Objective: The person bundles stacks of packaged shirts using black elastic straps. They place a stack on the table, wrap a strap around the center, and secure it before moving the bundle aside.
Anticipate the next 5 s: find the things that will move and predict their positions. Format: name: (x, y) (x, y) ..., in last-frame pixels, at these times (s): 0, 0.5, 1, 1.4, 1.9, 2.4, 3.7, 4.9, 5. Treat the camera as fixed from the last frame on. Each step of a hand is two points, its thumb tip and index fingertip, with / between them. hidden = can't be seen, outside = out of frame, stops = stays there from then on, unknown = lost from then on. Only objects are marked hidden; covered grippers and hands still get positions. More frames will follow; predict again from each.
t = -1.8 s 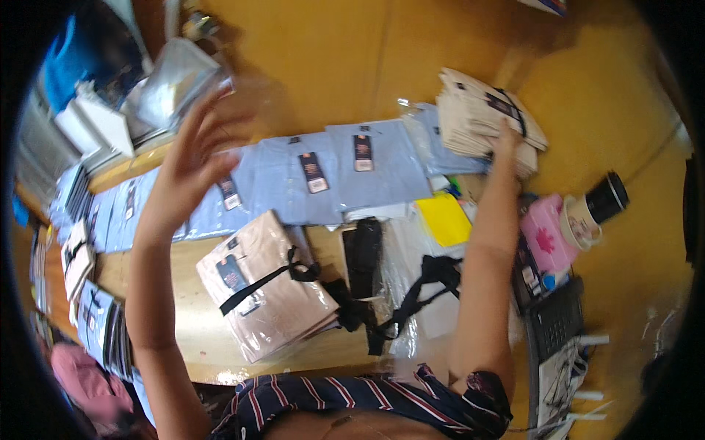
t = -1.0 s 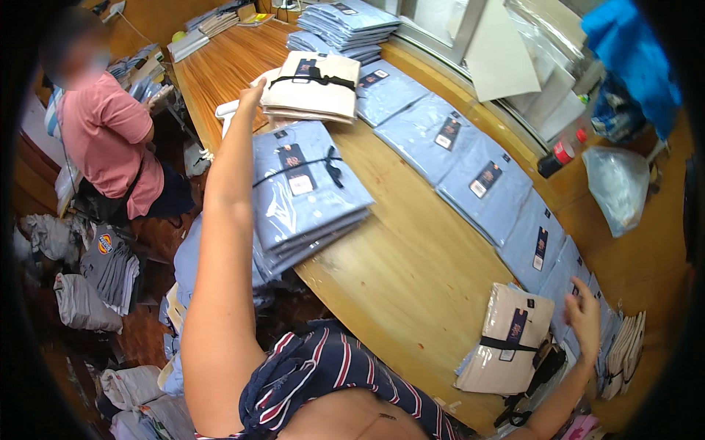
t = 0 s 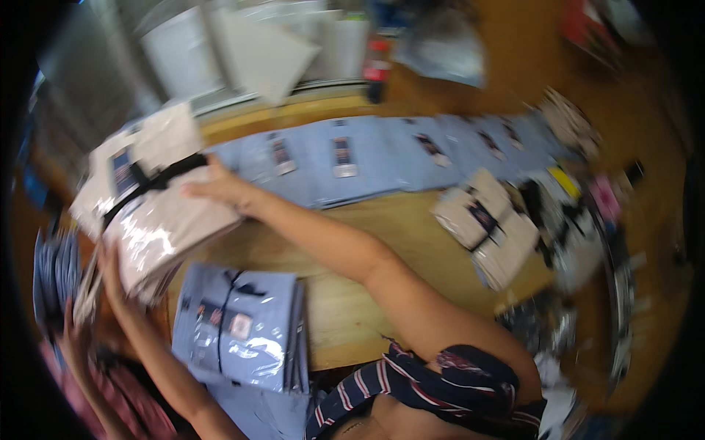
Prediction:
strapped bundle of beige shirts: (154, 196) (508, 147) (605, 112) (580, 93) (581, 100) stops
strapped bundle of beige shirts: (485, 227) (485, 227) (485, 227) (485, 227) (487, 219) (561, 153) (582, 82) (567, 82) (565, 82)
left hand: (118, 236)/(112, 226) (505, 153)/(465, 83) (623, 87)/(599, 38) (457, 229)/(428, 217) (477, 235)/(452, 234) (579, 183)/(533, 151) (472, 295)/(434, 282) (456, 359)/(431, 351) (457, 355)/(432, 346)
right hand: (190, 183)/(201, 146) (507, 153)/(483, 132) (621, 133)/(613, 121) (592, 96)/(600, 120) (529, 150)/(524, 152) (562, 160)/(550, 145) (550, 103)/(553, 90) (543, 106)/(542, 99) (543, 105)/(541, 99)

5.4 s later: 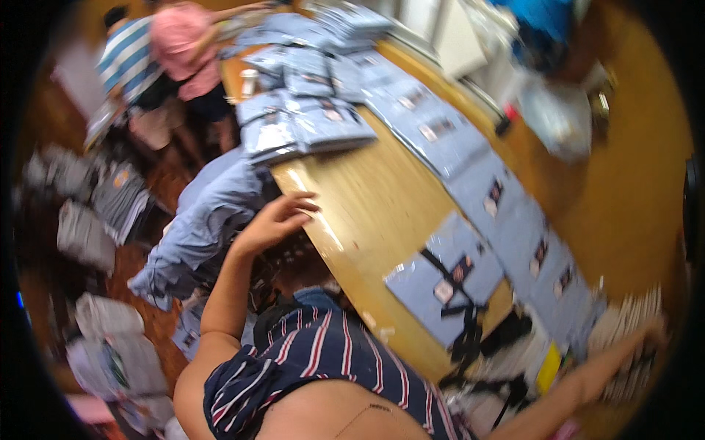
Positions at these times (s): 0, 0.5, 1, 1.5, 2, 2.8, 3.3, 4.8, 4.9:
packaged blue shirt: (445, 279) (449, 272) (442, 282) (410, 276) (419, 248) (529, 245) stops
black strap: (445, 275) (453, 277) (443, 281) (411, 283) (383, 265) (360, 275) (409, 317) hidden hidden
black strap: (465, 346) (465, 346) (465, 346) (465, 346) (465, 346) (465, 346) (416, 332) hidden hidden
packaged blue shirt: (322, 73) (322, 73) (322, 73) (322, 73) (322, 73) (322, 73) (322, 73) (330, 117) (331, 134)
black strap: (327, 73) (327, 73) (327, 73) (327, 73) (327, 73) (327, 73) (327, 73) (380, 173) (395, 202)
left hand: (307, 219)/(314, 197) (398, 267)/(422, 249) (362, 254)/(381, 246) (392, 252)/(402, 249) (345, 237)/(355, 237) (373, 252)/(380, 245) (384, 283)/(415, 271) (287, 109)/(298, 95) (285, 125)/(299, 113)
right hand: (623, 297)/(626, 292) (478, 295)/(486, 283) (449, 317)/(464, 309) (445, 307)/(452, 313) (454, 228)/(464, 225) (417, 255)/(441, 224) (433, 345)/(437, 335) (346, 175)/(336, 153) (343, 183)/(334, 161)

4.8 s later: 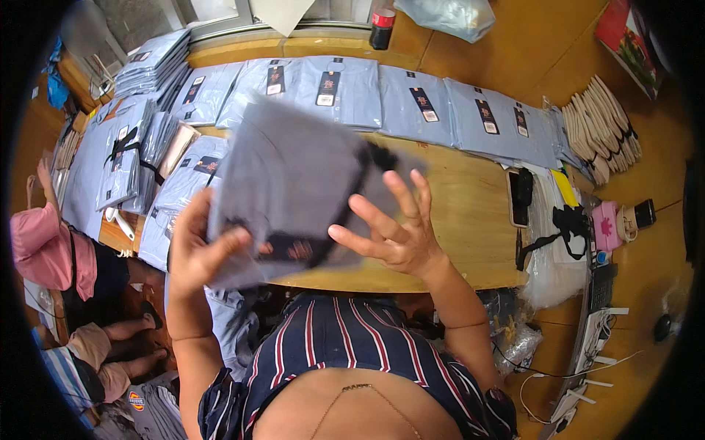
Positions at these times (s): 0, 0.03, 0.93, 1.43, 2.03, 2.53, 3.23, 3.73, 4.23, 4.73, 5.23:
packaged blue shirt: (303, 192) (320, 208) (394, 176) (410, 106) (418, 101) (418, 101) (418, 101) (418, 101) (418, 101) hidden hidden
black strap: (358, 181) (380, 189) (536, 185) stops
packaged blue shirt: (196, 170) (196, 170) (196, 170) (196, 170) (196, 170) (259, 172) (353, 209) (353, 209) (362, 213) (420, 100) (418, 94)
stack of packaged blue shirts: (271, 194) (271, 194) (271, 194) (271, 194) (271, 194) (279, 186) (356, 222) (356, 222) (355, 222) (354, 217) (351, 216)
thin black strap: (219, 168) (219, 168) (219, 168) (219, 168) (219, 168) (286, 166) (385, 209) (437, 218) stops
left hand: (238, 232)/(225, 200) (259, 250)/(250, 218) (337, 202)/(310, 145) (229, 103)/(203, 51) (159, 209)/(148, 209) (202, 182)/(190, 165) (380, 205)/(376, 202) (250, 205)/(227, 205) (327, 240)/(303, 219) (315, 244)/(304, 221) (308, 247)/(295, 225)
right hand: (370, 228)/(347, 221) (372, 236)/(349, 229) (476, 201)/(471, 170) (427, 132)/(424, 132) (357, 153)/(353, 158) (333, 195)/(341, 174) (400, 223)/(401, 222) (421, 175)/(428, 167) (345, 173)/(342, 143) (431, 127)/(426, 130) (458, 90)/(463, 94)

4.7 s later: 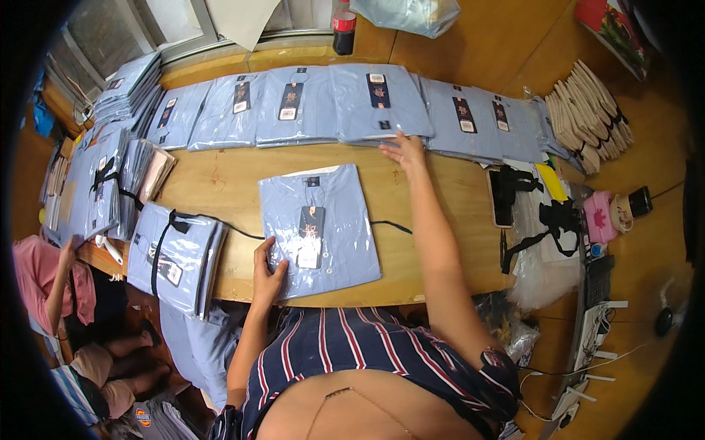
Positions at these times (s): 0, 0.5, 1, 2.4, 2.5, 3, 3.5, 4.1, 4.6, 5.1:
stack of packaged blue shirts: (319, 233) (317, 232) (313, 233) (326, 217) (328, 217) (337, 250) (400, 147) (380, 86) (368, 97) (368, 97)
thin black strap: (388, 224) (388, 224) (388, 224) (388, 224) (388, 224) (388, 224) (388, 224) (388, 224) (319, 196) (482, 226)
beige cardboard sheet: hidden hidden (480, 62) (540, 206) stops
stack of packaged blue shirts: (176, 258) (176, 258) (176, 258) (176, 258) (176, 258) (176, 258) (176, 258) (186, 251) (212, 255) (308, 238)
wide black strap: (161, 247) (161, 247) (161, 247) (161, 247) (161, 247) (161, 247) (161, 247) (171, 244) (202, 245) (305, 229)
left hand: (284, 263)/(271, 241) (278, 266)/(264, 245) (275, 264)/(254, 242) (287, 233)/(273, 208) (290, 233)/(274, 206) (285, 267)/(266, 218) (187, 264)/(166, 242) (170, 286)/(171, 290) (190, 284)/(179, 276) (273, 258)/(240, 235)
right hand: (397, 130)/(393, 134) (427, 87)/(433, 90) (550, 60)/(550, 58) (330, 145)/(325, 139) (329, 145)/(323, 140) (346, 236)/(353, 214) (483, 152)/(482, 137) (420, 104)/(417, 110) (320, 198)/(325, 194) (542, 173)/(546, 164)

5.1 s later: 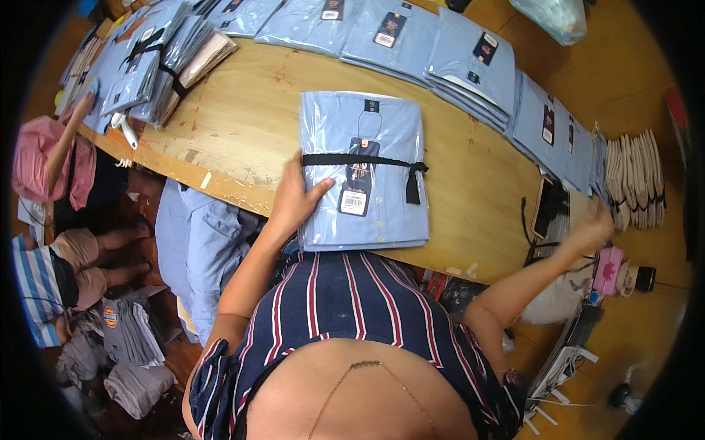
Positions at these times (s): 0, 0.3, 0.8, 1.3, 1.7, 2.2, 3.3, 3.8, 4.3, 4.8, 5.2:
thin black strap: (527, 225) (574, 267) stops
stack of packaged blue shirts: (363, 170) (366, 168) (366, 168) (366, 168) (366, 168) (363, 169) (371, 173) (342, 174) (371, 175) (370, 175) (364, 174)
wide black strap: (363, 161) (404, 166) (407, 169) (413, 171) (417, 165) (258, 140) stops
left hand: (323, 180)/(295, 143) (399, 169)/(402, 161) (402, 167)/(402, 162) (407, 167)/(406, 162) (391, 145)/(395, 140) (308, 179)/(307, 164) (319, 173)/(310, 165) (424, 293)/(459, 239) (311, 170)/(306, 165) (319, 187)/(305, 158) (317, 185)/(308, 154)
right hand: (595, 207)/(601, 201) (412, 182)/(417, 179) (416, 186)/(418, 176) (425, 179)/(424, 172) (506, 199)/(507, 197) (428, 179)/(428, 172) (455, 190)/(464, 172) (499, 239)/(485, 216) (425, 185)/(423, 170) (420, 181)/(433, 162) (507, 208)/(526, 195)

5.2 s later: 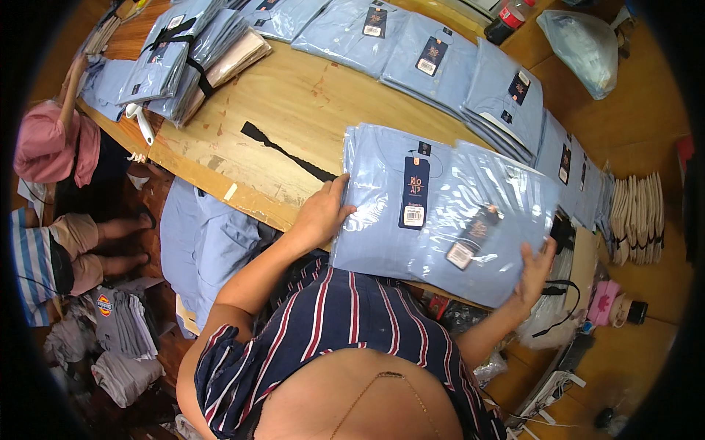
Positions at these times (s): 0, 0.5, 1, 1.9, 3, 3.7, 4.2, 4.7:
stack of packaged blue shirts: (397, 201) (396, 201) (401, 200) (401, 200) (401, 200) (394, 208) (459, 150) (371, 72)
packaged blue shirt: (352, 33) (352, 33) (352, 33) (424, 6) (413, 197) (407, 193) (470, 106) (368, 54)
left hand: (350, 208)/(344, 175) (342, 175)/(344, 159) (341, 91)/(318, 78) outside (427, 119)/(439, 102) (378, 210)/(355, 187) (356, 187)/(359, 127) (316, 75)/(309, 58)
right hand: (523, 246)/(541, 234) (424, 210)/(398, 189) unknown

